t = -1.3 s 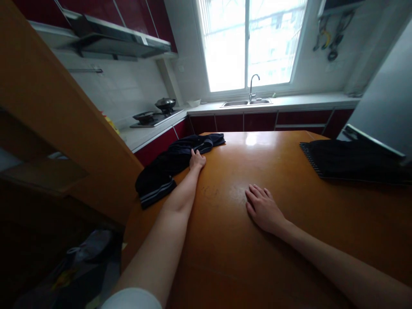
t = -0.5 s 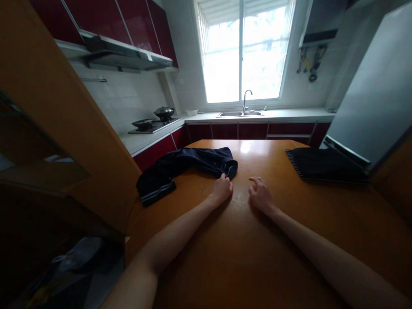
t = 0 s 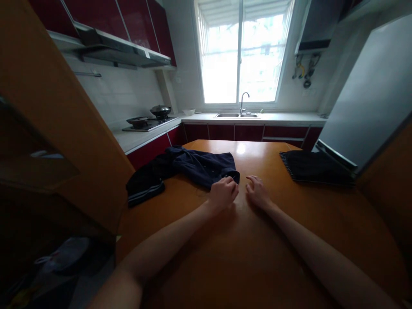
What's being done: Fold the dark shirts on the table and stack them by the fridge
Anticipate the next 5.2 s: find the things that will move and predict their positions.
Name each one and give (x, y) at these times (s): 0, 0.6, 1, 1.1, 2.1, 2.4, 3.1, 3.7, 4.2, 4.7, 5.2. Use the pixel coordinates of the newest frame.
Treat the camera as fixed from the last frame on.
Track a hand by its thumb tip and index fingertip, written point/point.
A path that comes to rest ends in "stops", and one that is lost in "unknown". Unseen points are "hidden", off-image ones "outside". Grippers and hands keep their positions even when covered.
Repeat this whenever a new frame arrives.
navy button-up shirt: (205, 167) (205, 168) (216, 173) (220, 176) (230, 207) (232, 206) (232, 206) (227, 210) (228, 207) (229, 206) (233, 202)
left hand: (236, 185)/(235, 189) (170, 172)/(171, 169) (171, 178)/(174, 172) (171, 178)/(174, 172) (185, 166)/(186, 160) (187, 161)/(185, 160) (184, 173)/(186, 170) (188, 196)/(189, 198) (193, 200)/(194, 199) (181, 187)/(183, 187) (182, 182)/(185, 183)
right hand: (248, 184)/(246, 176) (237, 179)/(232, 170) (257, 194)/(246, 191) (262, 200)/(251, 196) (271, 269)/(256, 261) (265, 222)/(258, 219) (272, 203)/(270, 206) (257, 219)/(253, 222) (254, 206)/(252, 198) (260, 198)/(259, 192) (286, 186)/(282, 185)

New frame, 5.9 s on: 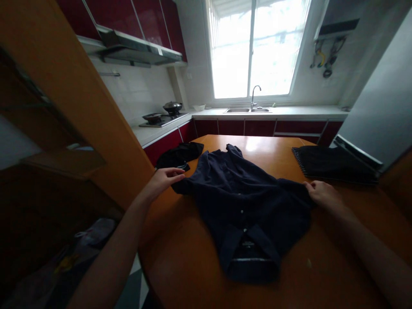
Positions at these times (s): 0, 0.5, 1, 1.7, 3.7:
left hand: (186, 176)/(185, 173) (176, 206)/(176, 197) (170, 182)/(169, 183) (167, 202)/(168, 190) (221, 141)/(221, 137)
right hand: (304, 183)/(307, 191) (303, 191)/(307, 196) (301, 182)/(304, 182) (301, 181)/(304, 178) (266, 141)/(267, 142)

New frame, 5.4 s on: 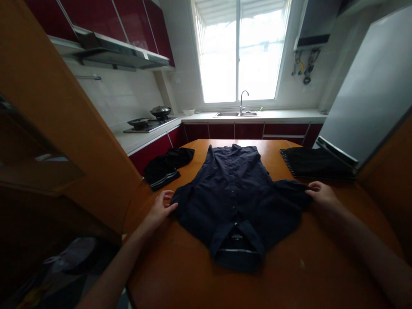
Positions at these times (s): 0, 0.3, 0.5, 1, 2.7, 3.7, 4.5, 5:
navy button-up shirt: (234, 191) (238, 192) (244, 195) (244, 197) (241, 217) (239, 217) (240, 207) (241, 210)
left hand: (179, 202)/(174, 194) (174, 203)/(173, 193) (166, 203)/(164, 196) (216, 261)/(224, 256) unknown
right hand: (305, 190)/(307, 187) (320, 189)/(320, 185) (331, 193)/(330, 190) (284, 268)/(275, 263) (244, 164)/(242, 163) (257, 155)/(257, 153) (265, 147)/(265, 147) (247, 153)/(247, 153)

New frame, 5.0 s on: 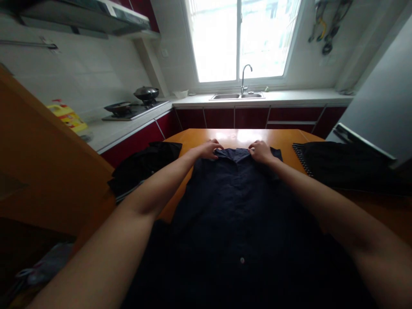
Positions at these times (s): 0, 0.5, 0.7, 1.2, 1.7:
left hand: (216, 157)/(222, 150) (235, 146)/(236, 140) (229, 146)/(229, 140) (225, 152)/(224, 149) (236, 152)/(237, 143)
right hand: (249, 149)/(249, 149) (244, 150)/(244, 148) (244, 149)/(243, 147) (244, 150)/(244, 148) (254, 141)/(254, 134)

